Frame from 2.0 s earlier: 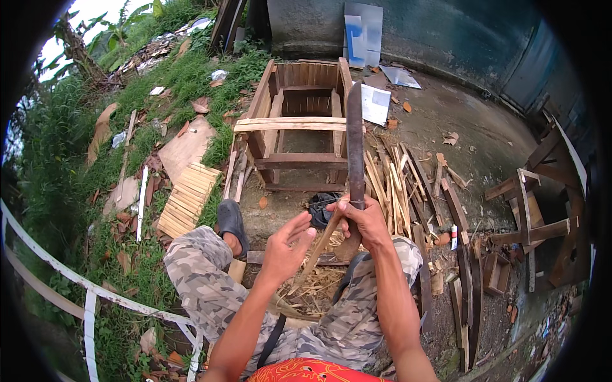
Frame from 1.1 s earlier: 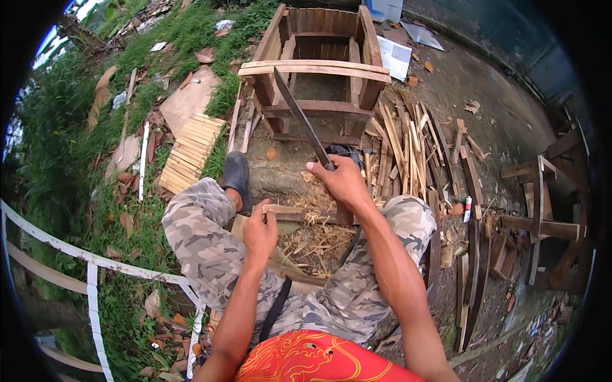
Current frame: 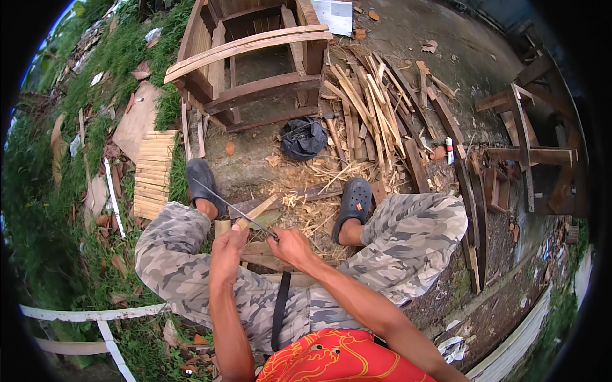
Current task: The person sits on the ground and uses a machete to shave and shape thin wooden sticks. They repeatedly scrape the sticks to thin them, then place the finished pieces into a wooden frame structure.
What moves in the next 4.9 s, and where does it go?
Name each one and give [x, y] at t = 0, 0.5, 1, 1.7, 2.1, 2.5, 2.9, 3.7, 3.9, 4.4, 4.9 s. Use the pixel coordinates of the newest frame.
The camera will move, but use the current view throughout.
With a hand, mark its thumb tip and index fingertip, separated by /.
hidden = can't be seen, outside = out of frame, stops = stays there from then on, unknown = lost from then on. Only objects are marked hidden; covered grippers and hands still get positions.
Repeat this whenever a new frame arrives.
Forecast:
machete with dark blade: [241, 213] [228, 217] [273, 181] [248, 212] [244, 220] [259, 211] [281, 212] [233, 216] [262, 209] [250, 208] [262, 206]
left hand: [232, 224]/[243, 227] [231, 225]/[242, 228] [269, 185]/[267, 204] [238, 235]/[250, 235] [232, 231]/[245, 231] [225, 226]/[237, 227] [221, 222]/[234, 225] stops
right hand: [269, 236]/[275, 236] [264, 238]/[268, 237] [286, 218]/[296, 221] [276, 234]/[280, 234] [278, 235]/[280, 232] [285, 230]/[290, 230] [293, 229]/[297, 228] [264, 235]/[266, 231] [274, 229]/[278, 228] stops

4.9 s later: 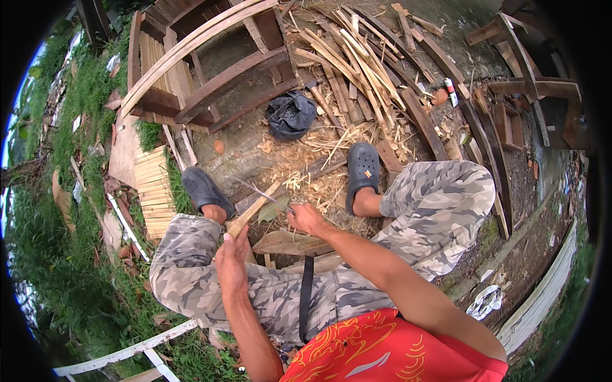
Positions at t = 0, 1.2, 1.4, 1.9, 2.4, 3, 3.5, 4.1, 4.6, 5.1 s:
machete with dark blade: [268, 197] [271, 200] [293, 198] [281, 194] [274, 198] [294, 196] [291, 197] [291, 196] [293, 196] [278, 194]
thin pale wooden stick: [251, 211] [249, 210] [248, 214] [241, 219] [249, 209] stops
left hand: [226, 233]/[239, 227] [223, 235]/[238, 231] [233, 235]/[235, 227] [237, 214]/[246, 218] [235, 215]/[247, 218] [229, 220]/[243, 220] [226, 224]/[243, 225] [223, 230]/[239, 230] stops
right hand: [289, 216]/[291, 215] [298, 212]/[302, 211] [304, 211]/[310, 212] [298, 212]/[303, 209] [292, 213]/[297, 211] [304, 210]/[311, 210] [301, 213]/[307, 214] [299, 207]/[306, 210] [301, 212]/[308, 213] [293, 210]/[300, 213]

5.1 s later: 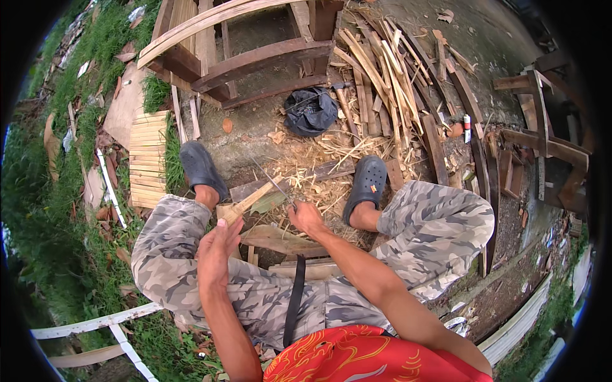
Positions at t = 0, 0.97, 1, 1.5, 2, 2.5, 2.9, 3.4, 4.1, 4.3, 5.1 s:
machete with dark blade: [278, 188] [275, 191] [269, 192] [290, 194] [295, 193] [240, 220] [244, 218] [270, 203] [264, 202] [249, 199] [295, 193]
thin pale wooden stick: [249, 202] [247, 202] [247, 201] [244, 199] [247, 203] [257, 207] [258, 207] [258, 208] [258, 210] [260, 207] [256, 203]
left hand: [220, 218]/[235, 220] [212, 218]/[227, 220] [211, 217]/[226, 219] [207, 216]/[223, 214] [213, 221]/[224, 222] [232, 229]/[232, 220] [240, 228]/[235, 220] [241, 229]/[238, 221] [239, 231]/[234, 223] [239, 230]/[235, 223] [225, 225]/[223, 219]
right hand: [290, 208]/[296, 212] [288, 216]/[292, 215] [286, 215]/[291, 214] [300, 211]/[304, 213] [303, 212]/[308, 215] [271, 244]/[276, 241] [280, 243]/[285, 239] [293, 231]/[298, 230] [283, 231]/[286, 230] [280, 228]/[282, 226] [305, 208]/[310, 208]

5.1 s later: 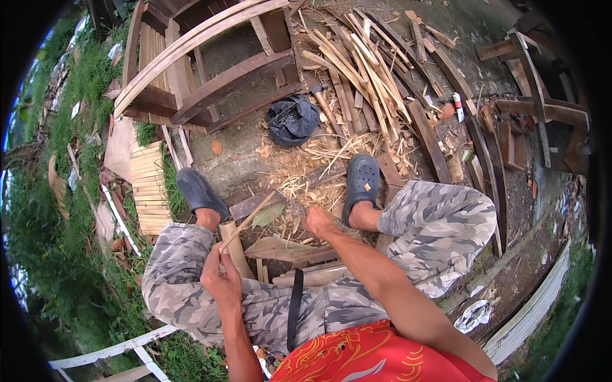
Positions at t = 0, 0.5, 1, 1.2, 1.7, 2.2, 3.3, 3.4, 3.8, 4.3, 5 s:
machete with dark blade: [292, 202] [297, 203] [296, 200] [289, 202] [290, 200] [297, 203] [238, 233] [240, 229] [255, 223] [245, 224] [277, 210]
left hand: [220, 247]/[219, 241] [229, 248]/[225, 240] [224, 242]/[221, 236] [222, 243]/[219, 236] [217, 242]/[214, 239] [213, 243]/[209, 242] [232, 243]/[229, 243] stops
right hand: [303, 216]/[308, 215] [306, 217]/[312, 217] [301, 218]/[309, 219] [301, 217]/[306, 219] [303, 219]/[306, 219] [307, 221]/[313, 221] [274, 254]/[281, 252] [275, 251]/[282, 248] [284, 245]/[290, 242] [277, 246]/[284, 245] [296, 232]/[303, 232]

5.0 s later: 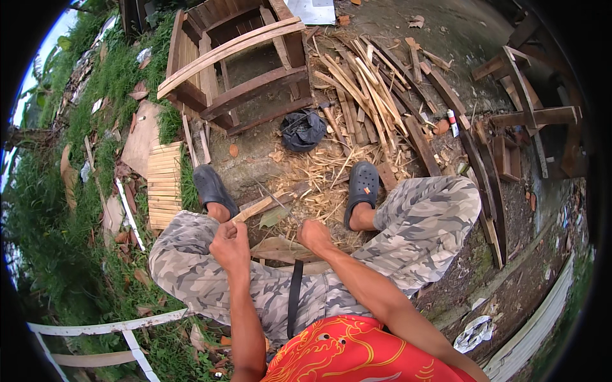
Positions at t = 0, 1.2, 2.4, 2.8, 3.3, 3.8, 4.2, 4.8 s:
machete with dark blade: [284, 207] [283, 204] [292, 209] [295, 209] [276, 207] [290, 208] [297, 204] [345, 131]
thin pale wooden stick: [253, 210] [247, 209] [249, 209] [250, 207] [249, 208] [248, 208] [248, 205] [254, 189]
left hand: [238, 222]/[234, 222] [228, 221]/[224, 222] [227, 223]/[223, 224] [223, 222]/[221, 225] [225, 224]/[221, 226] [221, 222]/[220, 226] [217, 222]/[215, 223] [187, 238]/[188, 232]
right hand: [300, 228]/[306, 230] [297, 223]/[303, 223] [299, 223]/[303, 227] [300, 223]/[306, 226] [293, 224]/[299, 226] [299, 227]/[303, 230] [300, 218]/[309, 222] [325, 143]/[325, 148]

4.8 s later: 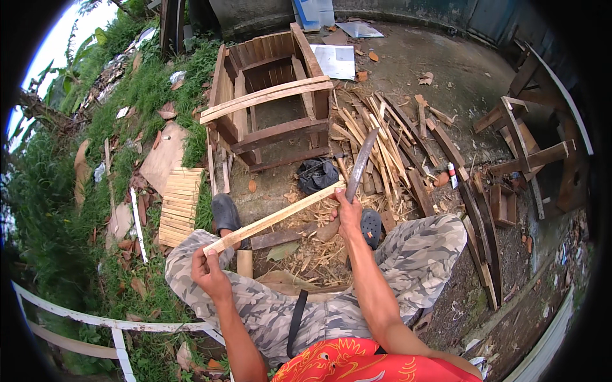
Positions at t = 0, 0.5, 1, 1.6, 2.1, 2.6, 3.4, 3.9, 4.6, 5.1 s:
machete with dark blade: [356, 179] [377, 179] [358, 180] [369, 200] [325, 223] [316, 230] [266, 256] [263, 251] [273, 243] [272, 248]
thin pale wooden stick: [274, 219] [279, 226] [276, 231] [239, 240] [283, 258] [281, 245] [283, 248] stops
left hand: [209, 250]/[209, 245] [213, 253]/[215, 248] [217, 257]/[216, 251] [214, 257]/[212, 251] [283, 260]/[282, 253] [279, 258]/[279, 251] [273, 263]/[276, 261] [270, 260]/[278, 260] [273, 260]/[279, 260] [274, 263]/[279, 261]
right hand: [338, 188]/[337, 192] [354, 192]/[356, 196] [339, 204]/[341, 204] [361, 207]/[362, 210] [324, 243]/[327, 246] [317, 250]/[320, 253] [294, 276]/[297, 272] [295, 270]/[299, 267] stops

